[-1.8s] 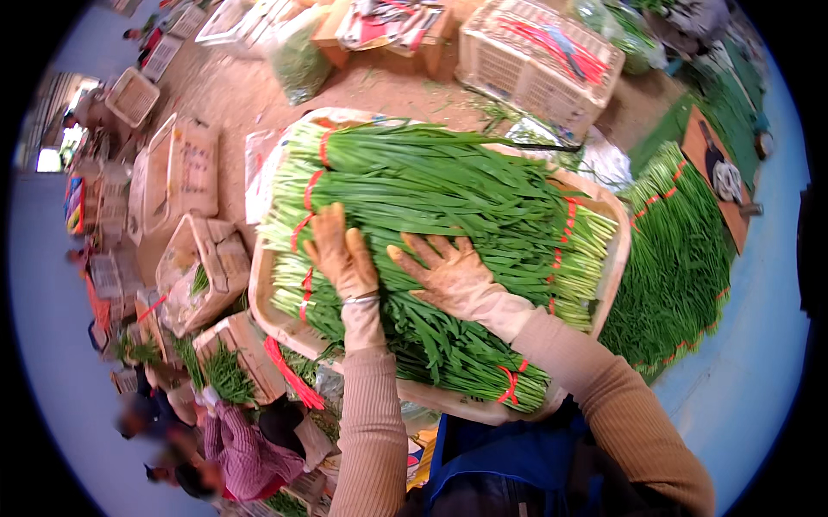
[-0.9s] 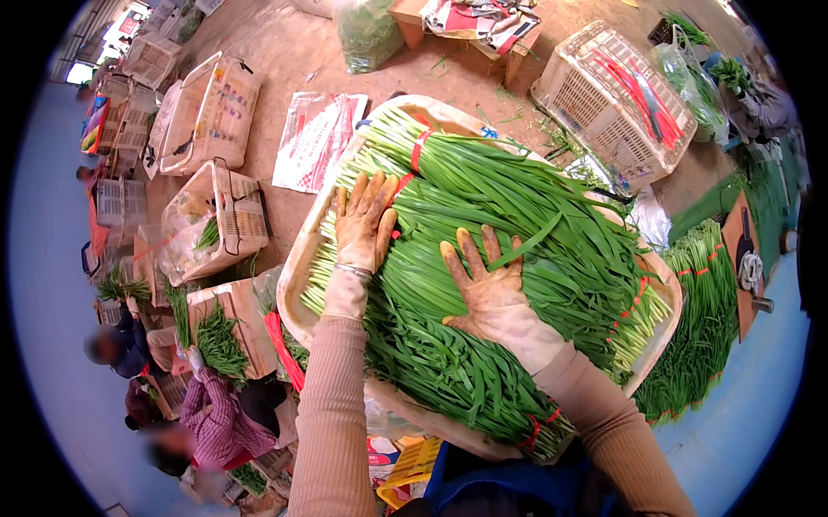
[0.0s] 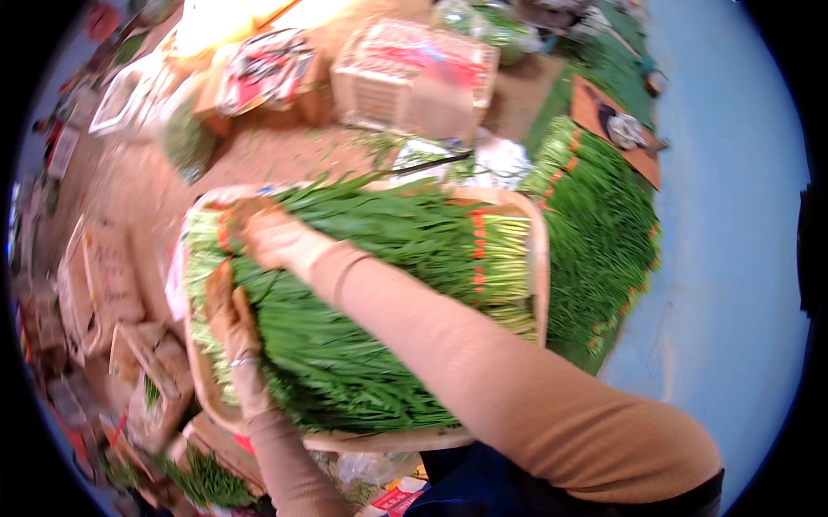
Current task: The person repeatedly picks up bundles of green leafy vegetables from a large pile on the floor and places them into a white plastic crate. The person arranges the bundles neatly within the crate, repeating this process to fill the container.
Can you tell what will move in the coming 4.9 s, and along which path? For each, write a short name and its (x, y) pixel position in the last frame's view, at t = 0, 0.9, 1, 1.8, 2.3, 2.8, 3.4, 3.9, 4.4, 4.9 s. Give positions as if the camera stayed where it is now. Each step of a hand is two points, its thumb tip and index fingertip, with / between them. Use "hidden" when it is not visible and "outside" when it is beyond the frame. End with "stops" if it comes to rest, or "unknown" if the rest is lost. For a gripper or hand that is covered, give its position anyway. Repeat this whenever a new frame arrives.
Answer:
red-tied bundle of chives: hidden (578, 237) (571, 236) (597, 224) (633, 205) (405, 388) (326, 371) (313, 354) (318, 348) (320, 357)
left hand: (242, 285)/(232, 262) (571, 298)/(561, 277) (578, 299)/(570, 280) (598, 257)/(585, 227) (647, 237)/(605, 197) (417, 398)/(377, 372) (273, 374)/(257, 382) (284, 345)/(255, 373) (279, 351)/(253, 374) (336, 342)/(311, 325)
right hand: (257, 245)/(246, 227) (550, 233)/(563, 215) (543, 232)/(556, 211) (603, 233)/(600, 209) (662, 200)/(624, 171) (529, 420)/(470, 329) (359, 389)/(316, 371) (361, 377)/(324, 362) (395, 441)/(364, 409) (388, 392)/(353, 343)

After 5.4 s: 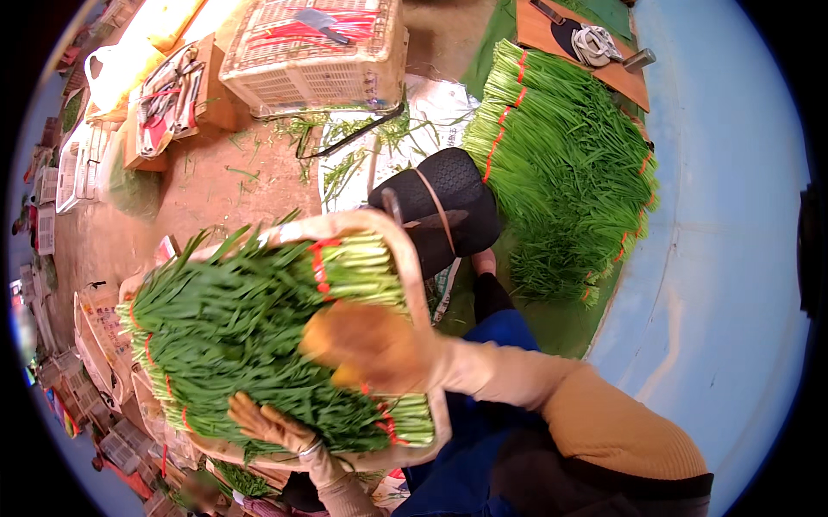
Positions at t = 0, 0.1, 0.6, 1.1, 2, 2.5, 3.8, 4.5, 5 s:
red-tied bundle of chives: hidden hidden (517, 187) (511, 177) (521, 348) (320, 505) (253, 430) (256, 440) (260, 421)
left hand: (267, 408)/(233, 397) (266, 413)/(235, 396) (417, 322)/(383, 304) (400, 322)/(367, 306) (289, 405)/(266, 391) outside/(285, 487) (231, 427)/(233, 429) (233, 442)/(215, 450) (240, 417)/(217, 405)
right hand: (347, 368)/(321, 332) (455, 214)/(445, 191) (484, 193)/(492, 164) (494, 184)/(502, 165) (504, 287)/(470, 232) outside/(268, 494) (219, 414)/(186, 397) (333, 458)/(295, 456) (325, 433)/(309, 438)

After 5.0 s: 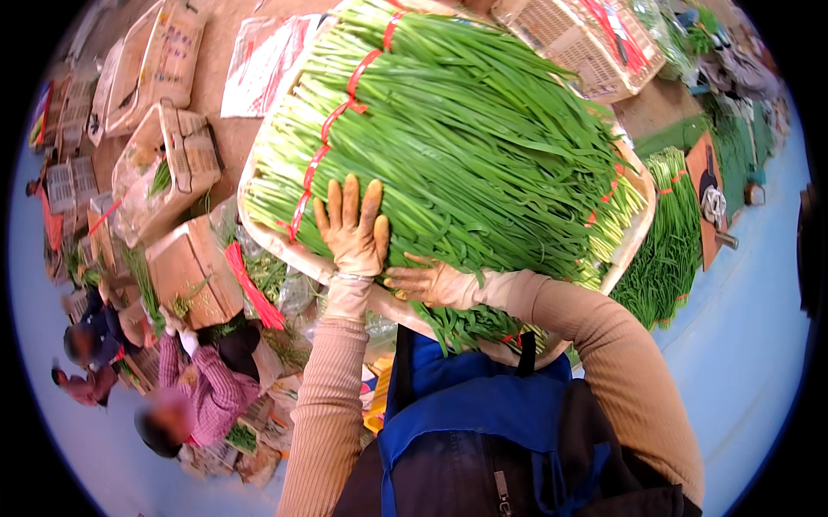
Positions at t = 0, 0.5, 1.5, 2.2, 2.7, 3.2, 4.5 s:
red-tied bundle of chives: (375, 239) (385, 246) (379, 259) stops
left hand: (383, 218)/(376, 184) (372, 218)/(363, 182) (455, 226)/(459, 192) (455, 226)/(463, 193) (475, 222)/(489, 192) (500, 256)/(511, 227) (471, 290)/(420, 271)
right hand: (425, 296)/(400, 290) (432, 284)/(410, 275) (508, 90)/(518, 59) (519, 106)/(524, 79) (573, 164)/(581, 138) (605, 281)/(612, 264) (600, 263)/(599, 257)

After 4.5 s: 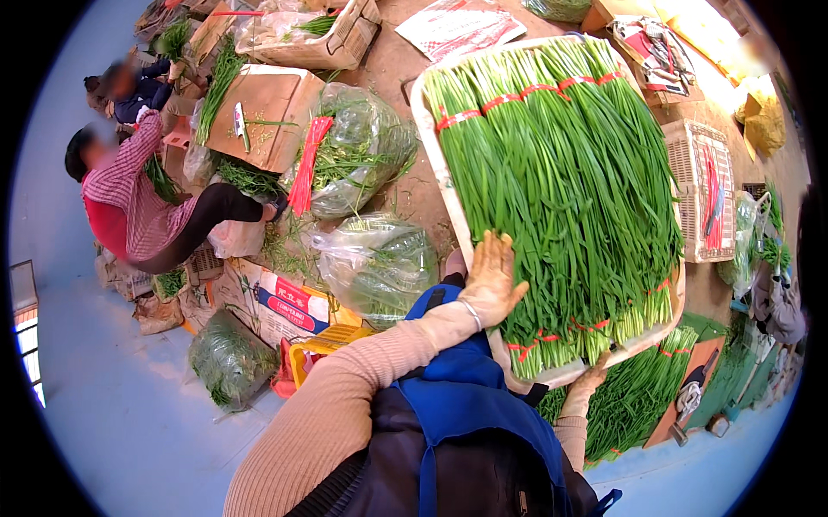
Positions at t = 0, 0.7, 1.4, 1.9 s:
white plastic crate of greens: (554, 207) (553, 207) (553, 195) (567, 154)
left hand: (522, 285)/(505, 236) (471, 278)/(479, 263) (430, 112)/(423, 80) (435, 111)/(438, 75)
right hand: (605, 351)/(601, 352) (602, 345)/(599, 339) (599, 366)/(596, 362) (573, 153)/(606, 143)

